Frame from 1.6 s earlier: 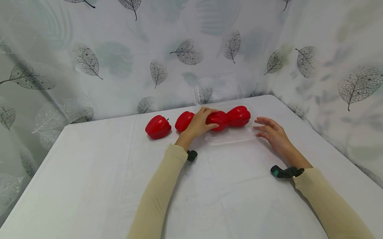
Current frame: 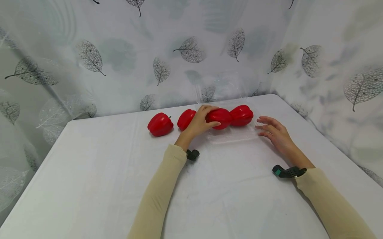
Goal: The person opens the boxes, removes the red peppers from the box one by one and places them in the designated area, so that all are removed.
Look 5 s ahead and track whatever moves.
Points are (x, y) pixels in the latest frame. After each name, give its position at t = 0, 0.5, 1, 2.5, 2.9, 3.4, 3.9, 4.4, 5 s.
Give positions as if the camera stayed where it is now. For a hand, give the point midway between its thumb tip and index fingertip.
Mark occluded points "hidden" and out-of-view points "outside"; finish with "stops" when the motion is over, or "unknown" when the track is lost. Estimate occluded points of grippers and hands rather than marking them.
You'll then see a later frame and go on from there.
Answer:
red bell pepper: (218, 119) (218, 117) (219, 116) (222, 112) (225, 111) (220, 111) (214, 110) (210, 110) (204, 112)
left hand: (221, 115) (220, 114) (220, 113) (223, 109) (226, 108) (221, 109) (215, 108) (211, 109) (205, 110)

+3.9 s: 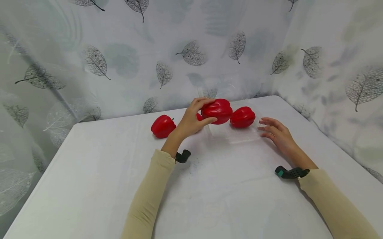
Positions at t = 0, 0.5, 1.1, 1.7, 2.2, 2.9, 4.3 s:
red bell pepper: (216, 112) (212, 111) (206, 114) (200, 115) (195, 117) (191, 122) (191, 131)
left hand: (217, 110) (213, 110) (206, 112) (200, 113) (196, 115) (191, 120) (192, 128)

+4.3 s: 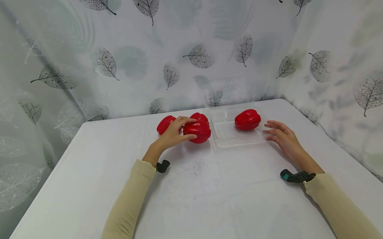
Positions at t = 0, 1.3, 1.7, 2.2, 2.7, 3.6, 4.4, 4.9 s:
left hand: (197, 129) (198, 134) (197, 133) (196, 134) (197, 134) (199, 132) (204, 131) (209, 130)

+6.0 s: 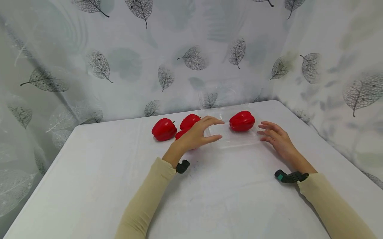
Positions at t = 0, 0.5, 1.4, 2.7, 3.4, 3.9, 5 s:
left hand: (224, 131) (229, 132) (236, 129) (241, 124) (241, 123) stops

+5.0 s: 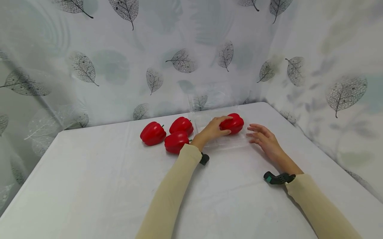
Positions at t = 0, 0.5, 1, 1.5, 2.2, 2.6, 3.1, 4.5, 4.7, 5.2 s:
red bell pepper: (231, 124) (231, 123) (231, 123) (232, 124) (232, 125) (233, 125) (234, 123) (245, 119) stops
left hand: (233, 125) (231, 124) (231, 123) (231, 125) (231, 125) (232, 125) (233, 124) (242, 121) stops

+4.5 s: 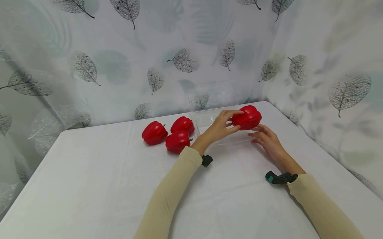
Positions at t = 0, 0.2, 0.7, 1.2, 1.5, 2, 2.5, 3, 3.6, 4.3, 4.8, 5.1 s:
red bell pepper: (247, 118) (247, 117) (248, 117) (248, 117) (249, 118) (247, 119) (241, 122) (230, 122) (216, 120) (200, 118) (191, 120) (186, 124)
left hand: (243, 121) (243, 121) (244, 121) (243, 122) (243, 123) (241, 125) (235, 128) (224, 128) (210, 126) (194, 124) (186, 127) (181, 129)

